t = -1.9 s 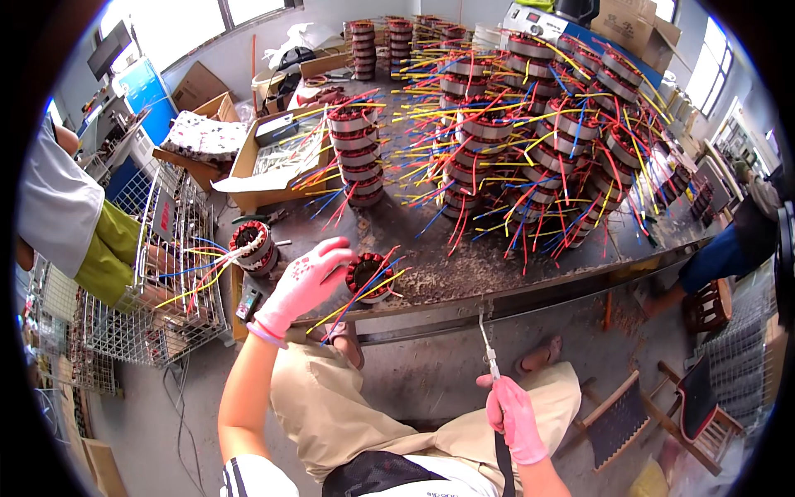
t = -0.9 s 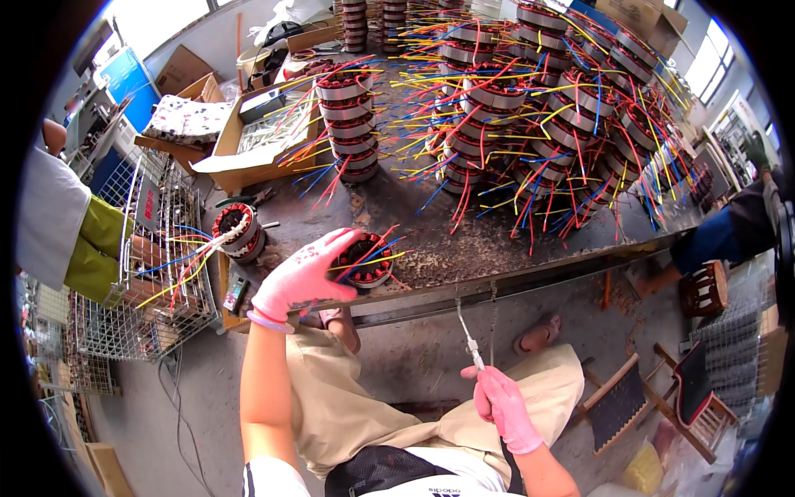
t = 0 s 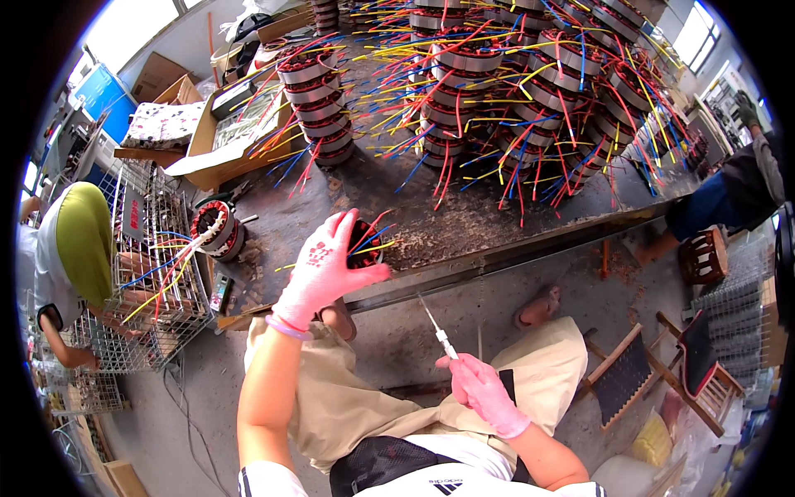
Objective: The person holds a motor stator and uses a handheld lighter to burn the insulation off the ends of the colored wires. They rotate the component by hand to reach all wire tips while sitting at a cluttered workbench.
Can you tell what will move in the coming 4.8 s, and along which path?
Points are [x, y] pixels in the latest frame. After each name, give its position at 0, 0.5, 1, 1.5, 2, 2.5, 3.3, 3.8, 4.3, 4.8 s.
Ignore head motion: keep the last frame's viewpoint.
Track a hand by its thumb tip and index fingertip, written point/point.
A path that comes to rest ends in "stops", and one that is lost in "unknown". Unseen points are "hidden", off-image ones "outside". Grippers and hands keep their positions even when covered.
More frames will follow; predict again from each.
handheld gas torch lighter: [446, 343] [434, 344] [435, 343] [435, 342] [435, 342] [434, 341] stops
left hand: [380, 274]/[354, 211] [360, 282]/[352, 215] stops
right hand: [454, 363]/[438, 365] [444, 365]/[428, 367] [444, 364]/[427, 367] [445, 363]/[427, 366] [443, 360]/[426, 365] [444, 362]/[427, 367] [441, 363]/[426, 367] [439, 358]/[422, 365] stops

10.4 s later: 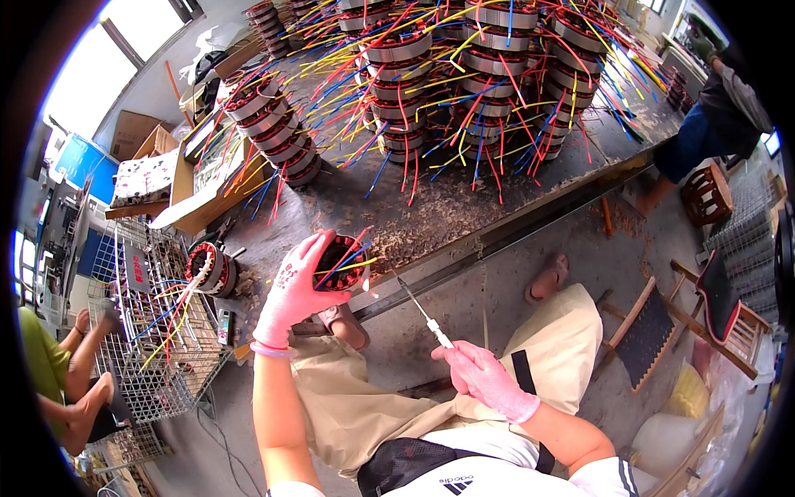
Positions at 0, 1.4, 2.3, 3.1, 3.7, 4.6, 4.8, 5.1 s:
motor stator with colored wires: [338, 262] [305, 252] [305, 253] [314, 253] [339, 270] stops
handheld gas torch lighter: [437, 332] [424, 343] [423, 342] [474, 317] [451, 329] [434, 328] stops
left hand: [346, 294]/[330, 231] [335, 263]/[273, 219] [335, 265]/[274, 219] [344, 288]/[291, 219] [349, 303]/[336, 238] stops
right hand: [448, 351]/[432, 357] [445, 364]/[422, 376] [442, 364]/[422, 376] [492, 341]/[469, 347] [466, 352]/[449, 350] [447, 350]/[435, 350] stops

